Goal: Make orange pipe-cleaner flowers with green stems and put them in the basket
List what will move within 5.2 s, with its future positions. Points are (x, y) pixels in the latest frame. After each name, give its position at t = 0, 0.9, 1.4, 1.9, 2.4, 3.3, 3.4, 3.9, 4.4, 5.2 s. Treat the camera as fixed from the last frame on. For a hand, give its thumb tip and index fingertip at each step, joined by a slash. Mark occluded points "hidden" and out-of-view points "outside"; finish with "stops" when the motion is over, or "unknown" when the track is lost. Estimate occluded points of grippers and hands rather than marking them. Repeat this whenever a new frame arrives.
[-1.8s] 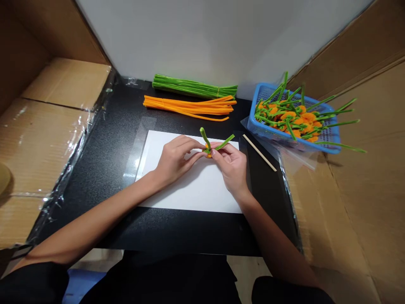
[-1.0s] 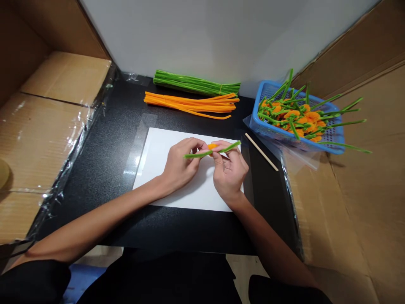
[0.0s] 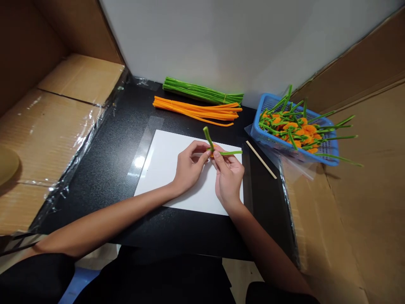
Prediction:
left hand: (214, 151)/(211, 148) (215, 153)/(213, 146) (218, 156)/(220, 149) (217, 154)/(215, 149) (216, 153)/(209, 151) (212, 151)/(208, 149) (212, 150)/(206, 149) (217, 155)/(215, 150) (216, 155)/(213, 151) (216, 158)/(223, 153)
right hand: (215, 151)/(213, 148) (218, 151)/(222, 148) (220, 152)/(221, 145) (216, 153)/(211, 149) (216, 153)/(216, 153) (214, 162)/(205, 158) (214, 163)/(205, 158) (221, 160)/(211, 154) (220, 157)/(212, 153) (218, 155)/(216, 156)

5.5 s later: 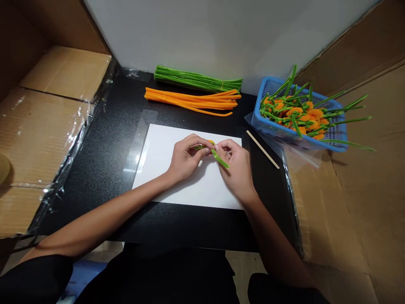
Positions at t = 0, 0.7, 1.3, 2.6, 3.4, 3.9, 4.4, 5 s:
orange pipe-cleaner flower with green stem: (213, 150) (213, 144) (216, 148) (213, 143) (220, 143) (214, 146) stops
left hand: (213, 149)/(215, 150) (215, 149)/(211, 146) (217, 152)/(213, 148) (214, 149)/(206, 143) (209, 152)/(220, 149) (204, 155)/(211, 155) (204, 151)/(206, 151) (209, 152)/(209, 148)
right hand: (216, 145)/(214, 153) (210, 148)/(213, 150) (216, 149)/(218, 145) (214, 143)/(210, 143) (219, 144)/(219, 138) (212, 150)/(213, 148) (209, 154)/(212, 147) (214, 150)/(214, 146)

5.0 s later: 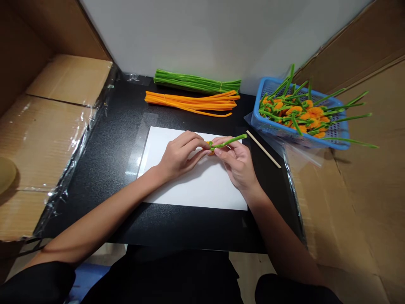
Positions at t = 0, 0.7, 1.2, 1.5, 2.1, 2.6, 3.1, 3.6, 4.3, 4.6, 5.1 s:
left hand: (209, 153)/(209, 149) (210, 147)/(207, 150) (211, 149)/(210, 157) (208, 146)/(206, 150) (211, 144)/(205, 143) (211, 153)/(211, 148) (211, 146)/(207, 143) (212, 150)/(212, 150) (206, 148)/(208, 149) (206, 149)/(209, 148) (210, 149)/(209, 145)
right hand: (214, 150)/(214, 147) (213, 151)/(215, 151) (212, 157)/(208, 161) (213, 153)/(211, 157) (213, 149)/(210, 148) (215, 149)/(213, 150) (210, 149)/(212, 143) (214, 146)/(213, 148) (205, 154)/(208, 144) (209, 153)/(206, 145) (213, 148)/(215, 149)

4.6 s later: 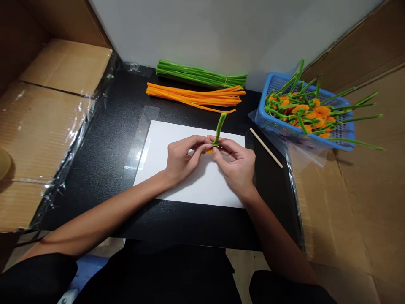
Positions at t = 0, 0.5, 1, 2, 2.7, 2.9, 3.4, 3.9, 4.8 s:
right hand: (212, 150)/(209, 141) (216, 144)/(218, 145) (215, 148)/(215, 146) (217, 146)/(213, 145) (218, 145)/(217, 145) (216, 148)/(216, 145) (221, 143)/(219, 143) (216, 144)/(217, 152) (219, 142)/(217, 141)

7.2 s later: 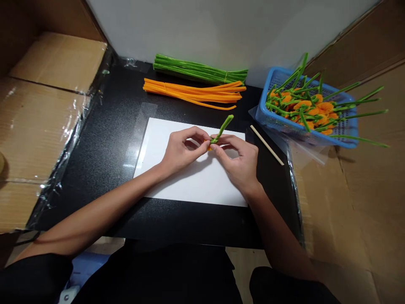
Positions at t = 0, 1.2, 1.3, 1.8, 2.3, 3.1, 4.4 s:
orange pipe-cleaner flower with green stem: (215, 141) (218, 139) (225, 137) (223, 142) (216, 143) (213, 144) (214, 140)
left hand: (213, 143)/(210, 142) (208, 134)/(208, 133) (206, 133)/(206, 131) (207, 143)/(216, 128) (208, 143)/(210, 141) (203, 146)/(209, 149) (208, 143)/(212, 144)
right hand: (214, 145)/(212, 140) (222, 139)/(222, 136) (228, 135)/(227, 134) (216, 144)/(216, 138) (213, 152)/(214, 138) (212, 153)/(207, 133) (216, 148)/(212, 132)

